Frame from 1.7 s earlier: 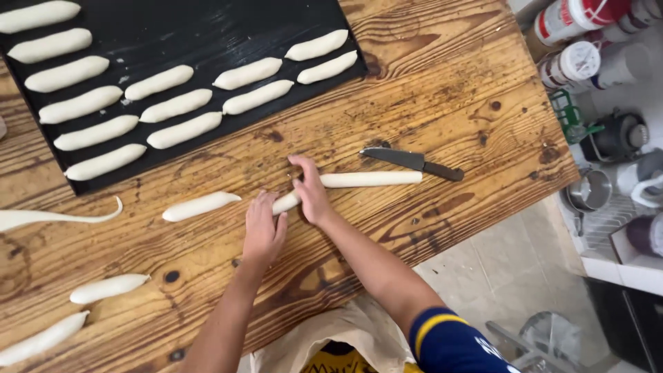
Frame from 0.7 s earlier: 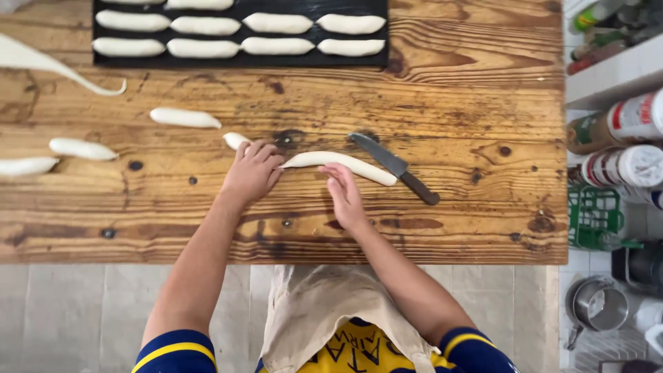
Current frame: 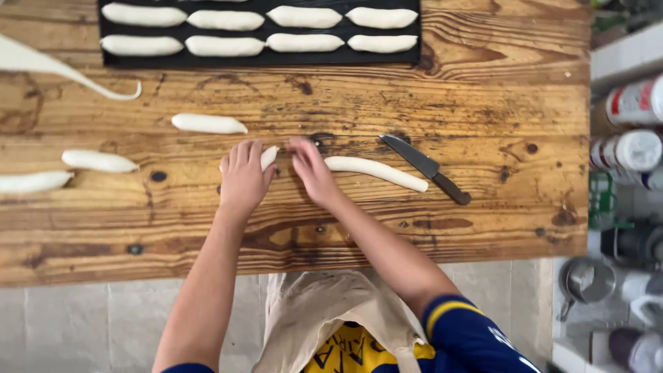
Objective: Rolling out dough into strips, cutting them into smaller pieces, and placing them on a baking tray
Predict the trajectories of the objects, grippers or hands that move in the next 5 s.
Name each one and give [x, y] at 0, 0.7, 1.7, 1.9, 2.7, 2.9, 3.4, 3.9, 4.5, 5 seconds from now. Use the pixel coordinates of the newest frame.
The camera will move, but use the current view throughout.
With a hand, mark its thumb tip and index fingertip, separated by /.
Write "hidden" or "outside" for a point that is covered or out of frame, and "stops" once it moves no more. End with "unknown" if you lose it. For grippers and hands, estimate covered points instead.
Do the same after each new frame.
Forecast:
long dough rope: [368, 168] [356, 179] [360, 187] [360, 183] [355, 181] [354, 181] [347, 146] [350, 166] [338, 146] [349, 176]
dark-handled kitchen knife: [427, 168] [455, 153] [458, 149] stops
left hand: [278, 171]/[267, 148] [317, 191]/[320, 176] [377, 177]/[386, 156] [363, 173]/[372, 149] [300, 172]/[313, 146] [304, 173]/[321, 147] [333, 123]/[334, 104] [359, 176]/[354, 152] [349, 161]/[336, 136] [353, 192]/[347, 166]
right hand: [298, 157]/[292, 143] [460, 172]/[465, 157] [422, 168]/[407, 148] [417, 167]/[400, 148] [383, 161]/[372, 137] [381, 162]/[369, 140] [356, 120]/[347, 99] [369, 144]/[353, 130] [349, 115]/[340, 96] [361, 159]/[351, 137]

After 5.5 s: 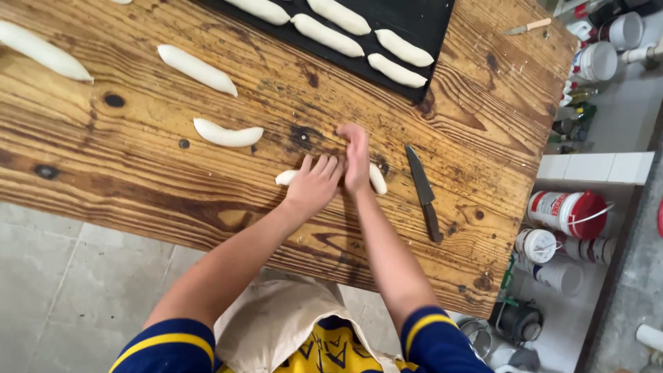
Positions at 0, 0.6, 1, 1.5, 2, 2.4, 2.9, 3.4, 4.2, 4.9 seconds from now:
long dough rope: [323, 175] [326, 200] [318, 215] [292, 223] [293, 194] [292, 224] [295, 196] [295, 196] [292, 170] [295, 172]
short dough end piece: hidden [375, 173] [376, 189] stops
left hand: [336, 188]/[340, 160] [345, 206]/[340, 194] [316, 239]/[319, 212] [278, 249]/[264, 223] [296, 192]/[293, 165] [283, 237]/[286, 218] [288, 189]/[284, 157] [282, 179]/[263, 145] [355, 150]/[356, 128] [351, 166]/[354, 151]
right hand: [351, 145]/[350, 126] [351, 141]/[347, 123] [347, 213]/[346, 196] [312, 252]/[323, 221] [294, 200]/[294, 176] [315, 234]/[307, 219] [312, 196]/[318, 164] [318, 185]/[336, 157] [390, 240]/[382, 232] [392, 237]/[381, 232]

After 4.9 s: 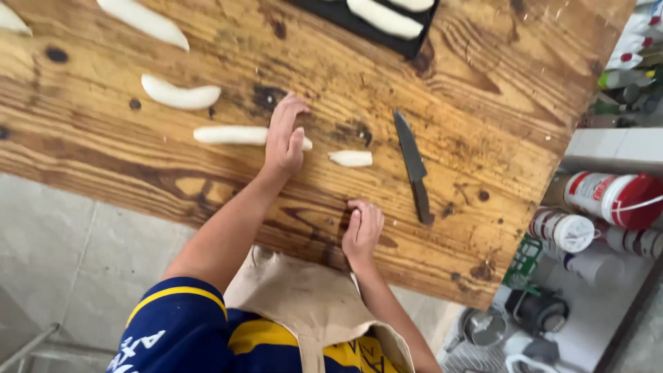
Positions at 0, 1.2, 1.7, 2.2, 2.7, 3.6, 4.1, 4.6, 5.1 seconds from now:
long dough rope: [249, 136] [255, 107] [239, 107] stops
short dough end piece: [351, 159] [351, 159] [351, 142] [344, 156] [245, 247] hidden hidden hidden hidden
left hand: [302, 128]/[312, 110] [311, 113]/[314, 99] [378, 161]/[384, 140] [359, 143]/[345, 164] [242, 215]/[258, 215] outside outside outside outside
right hand: [359, 212]/[349, 206] [362, 217]/[351, 209] [372, 219]/[358, 213] [367, 213]/[355, 207] [300, 223]/[288, 200] outside outside outside outside

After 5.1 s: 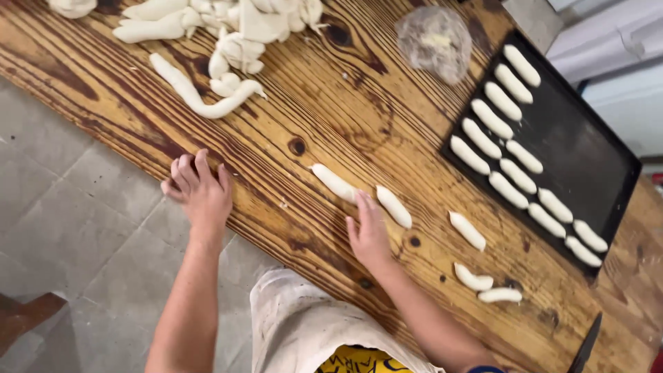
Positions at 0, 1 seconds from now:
tapered dough roll: [338, 184] [334, 206]
left hand: [224, 168]/[211, 155] [350, 232]/[344, 195]
right hand: [347, 216]/[355, 194] [335, 225]/[345, 194]

